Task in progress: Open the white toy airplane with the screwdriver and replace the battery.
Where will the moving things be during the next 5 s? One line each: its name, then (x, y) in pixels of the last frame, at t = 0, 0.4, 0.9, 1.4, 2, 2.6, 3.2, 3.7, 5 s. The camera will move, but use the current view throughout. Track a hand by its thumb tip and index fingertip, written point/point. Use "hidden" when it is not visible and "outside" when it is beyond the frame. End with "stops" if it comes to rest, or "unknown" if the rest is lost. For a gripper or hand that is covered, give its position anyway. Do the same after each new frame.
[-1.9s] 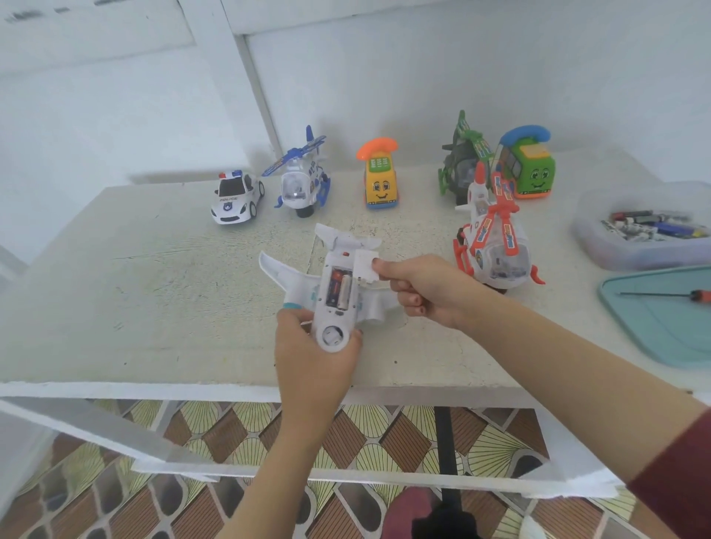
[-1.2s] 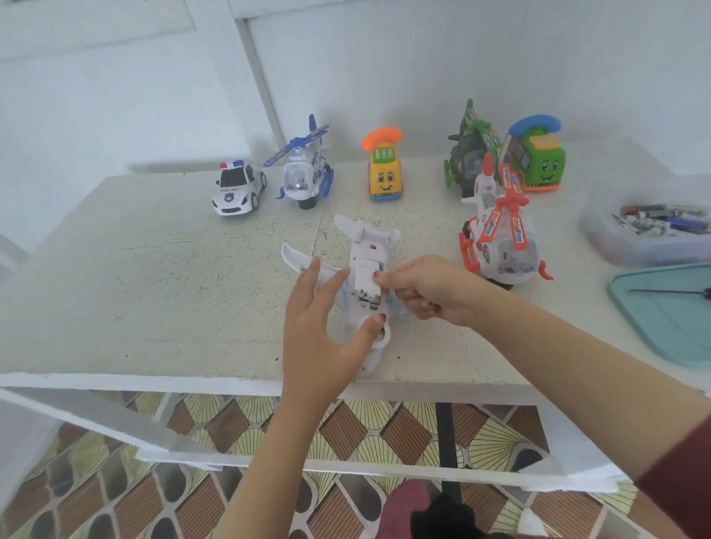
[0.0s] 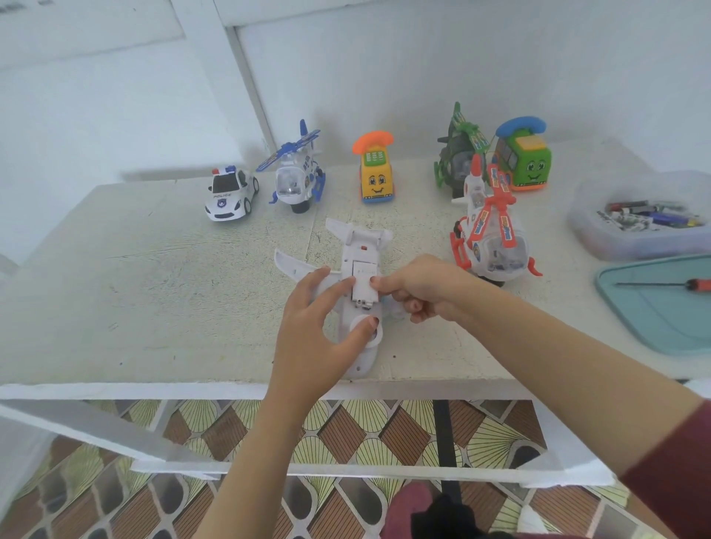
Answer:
white toy airplane: (360, 291) (361, 290) (359, 291) (357, 289) (356, 292) (361, 285) (368, 269) (371, 266) (366, 272)
white battery cover: (364, 282) (365, 284) (364, 283) (360, 282) (361, 282) (368, 280) (369, 267) stops
red-handled screwdriver: (689, 284) (689, 284) (689, 284) (689, 284) (689, 284) (689, 284) (689, 284) outside (397, 252)
left hand: (373, 320)/(357, 278) (371, 316)/(359, 279) (369, 316)/(356, 277) (369, 315)/(351, 276) (389, 349)/(332, 279) (380, 340)/(343, 274) (388, 307)/(353, 264) (384, 308)/(358, 264) (378, 304)/(330, 256)
right hand: (368, 286)/(380, 294) (369, 285)/(382, 293) (368, 284)/(377, 291) (365, 283)/(384, 292) (365, 277)/(379, 298) (364, 288)/(381, 300) (678, 288)/(688, 275) outside (394, 231)/(397, 212)

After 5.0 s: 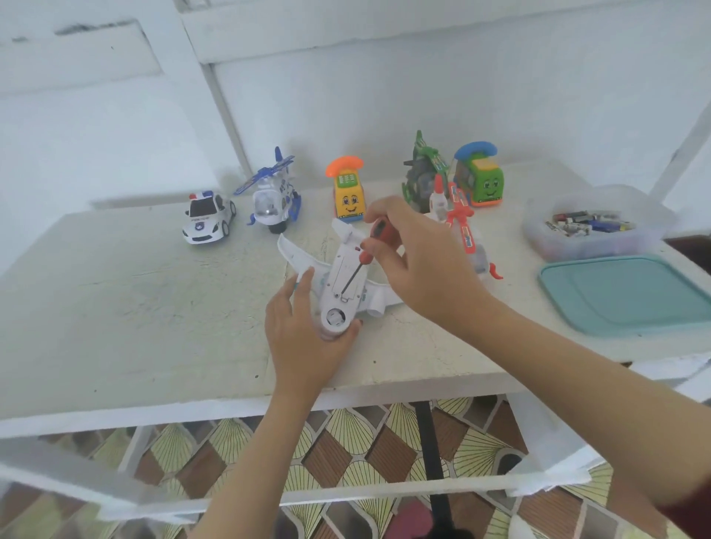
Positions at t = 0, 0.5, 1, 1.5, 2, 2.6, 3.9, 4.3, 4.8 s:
red-handled screwdriver: (368, 255) (345, 258) (340, 261) (335, 263) (331, 263) (328, 265) (339, 259) (340, 258) (339, 264)
left hand: (355, 313)/(308, 271) (352, 313)/(292, 272) (351, 314)/(291, 272) (352, 315)/(293, 272) (352, 315)/(293, 273) stops
right hand: (366, 242)/(367, 225) (352, 246)/(352, 230) (351, 248)/(353, 231) (347, 247)/(348, 233) (349, 246)/(331, 209) (346, 243)/(338, 203) (351, 209)/(351, 178) (344, 216)/(354, 172) (358, 217)/(353, 179)

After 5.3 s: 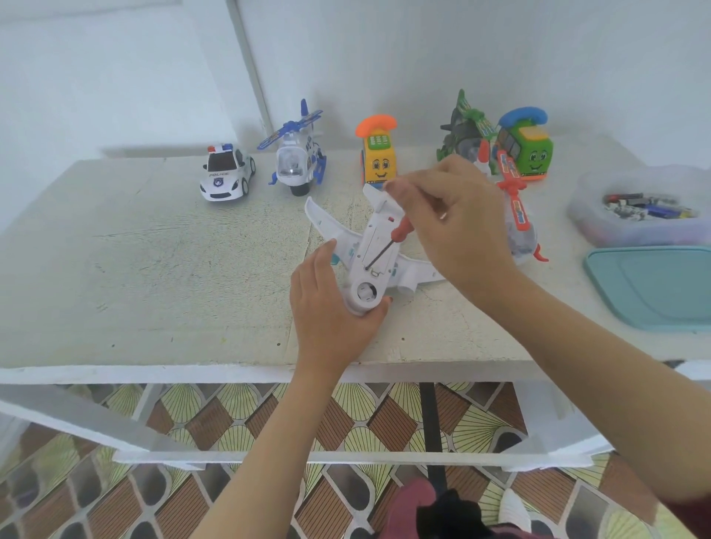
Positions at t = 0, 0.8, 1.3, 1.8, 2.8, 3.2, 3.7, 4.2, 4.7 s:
white toy airplane: (373, 257) (372, 258) (373, 256) (367, 254) (386, 184) (393, 200) (370, 231) (364, 233) (364, 233)
red-handled screwdriver: (400, 232) (390, 235) (567, 123) (563, 261) (549, 263) (549, 263) (549, 263) (549, 263) (566, 259)
left hand: (386, 291)/(329, 243) (386, 289)/(330, 244) (386, 291)/(327, 244) (387, 289)/(326, 245) (375, 213)/(324, 214) (412, 261)/(369, 214) (381, 278)/(327, 243) (360, 270)/(328, 246) (458, 208)/(463, 184)
right hand: (394, 178)/(385, 175) (389, 211)/(382, 163) (596, 133)/(587, 129) (568, 264)/(578, 257) (383, 220)/(362, 224) (370, 229)/(412, 233) (366, 243)/(385, 240) (451, 227)/(457, 230) (575, 263)/(576, 273)

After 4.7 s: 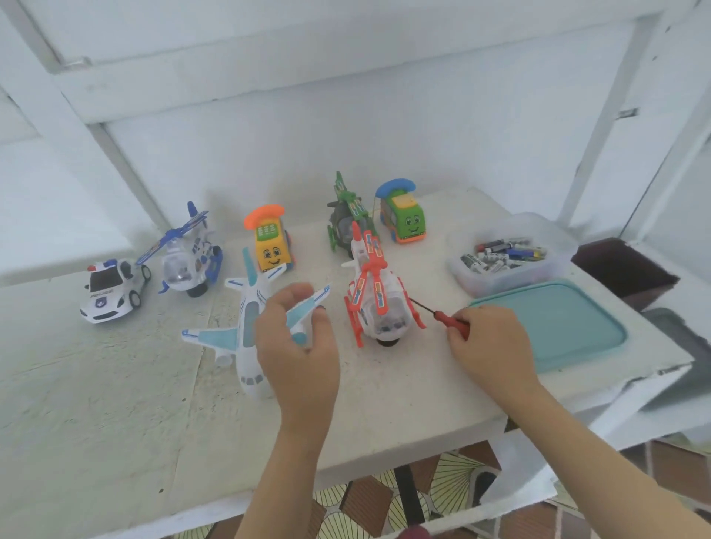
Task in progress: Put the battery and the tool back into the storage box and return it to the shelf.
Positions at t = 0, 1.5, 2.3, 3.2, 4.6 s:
teal plastic lid: (550, 323) (575, 204) (524, 232) stops
left hand: (316, 307)/(310, 287) (499, 177)/(517, 150) (466, 274)/(483, 249) (466, 261)/(459, 251) (517, 234)/(458, 203)
right hand: (452, 322)/(457, 329) (584, 205)/(567, 203) (569, 245)/(531, 243) (556, 235)/(546, 209) (539, 224)/(522, 199)

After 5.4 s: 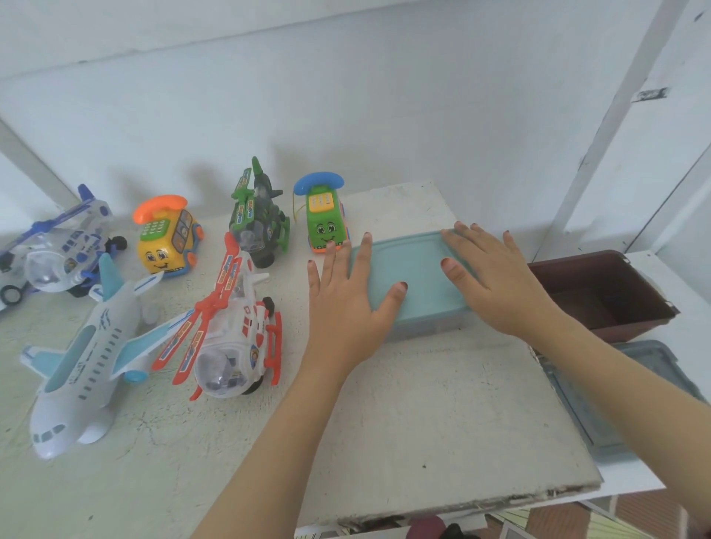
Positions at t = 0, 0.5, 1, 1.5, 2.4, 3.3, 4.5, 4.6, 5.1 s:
left hand: (401, 282)/(364, 229) (413, 288)/(355, 236) (406, 275)/(357, 238) (360, 291)/(355, 255) (380, 313)/(328, 271) (371, 317)/(330, 277) (349, 306)/(331, 273) (349, 305)/(330, 271) (361, 301)/(330, 268)
right hand: (442, 256)/(442, 227) (439, 256)/(439, 220) (432, 243)/(433, 228) (492, 287)/(477, 262) (345, 239)/(369, 255) (341, 253)/(357, 255) (455, 245)/(475, 235) (490, 253)/(517, 269) (487, 255)/(503, 298)

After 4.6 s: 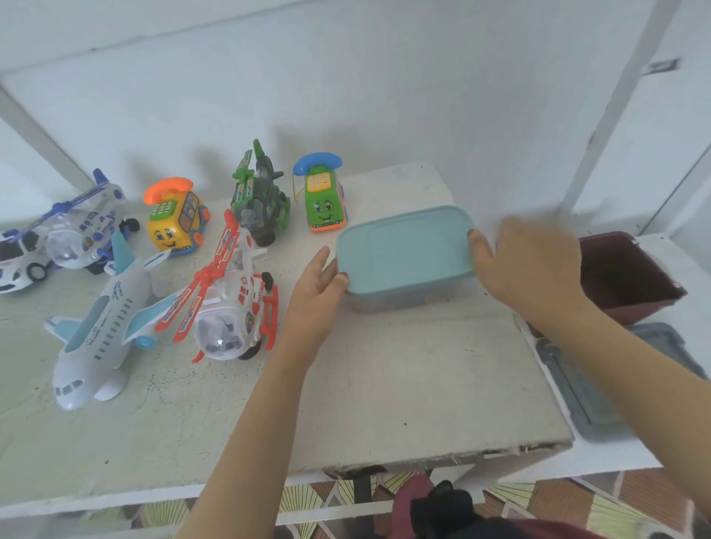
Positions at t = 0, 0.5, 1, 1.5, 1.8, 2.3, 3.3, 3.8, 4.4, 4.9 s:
teal plastic lid: (405, 249) (412, 248) (414, 248) (414, 250) (412, 251) (432, 245) (609, 260) (584, 287) (577, 291) (577, 291)
clear plastic battery box: (407, 296) (413, 294) (415, 294) (416, 294) (413, 295) (430, 285) (620, 287) (589, 305) (585, 311) (586, 314)
left hand: (341, 277)/(324, 246) (352, 273)/(324, 243) (332, 229)/(341, 258) (334, 231)/(336, 268) (335, 233)/(333, 267) (359, 215)/(359, 244) (583, 262)/(571, 266) (571, 281)/(554, 281) (566, 290)/(549, 292) (540, 363)/(522, 352)
right hand: (477, 225)/(506, 242) (476, 228)/(491, 271) (450, 198)/(447, 213) (474, 202)/(485, 240) (477, 208)/(498, 235) (504, 205)/(525, 234) (658, 242)/(655, 256) (624, 290)/(625, 296) (618, 288)/(609, 291) outside/(707, 336)

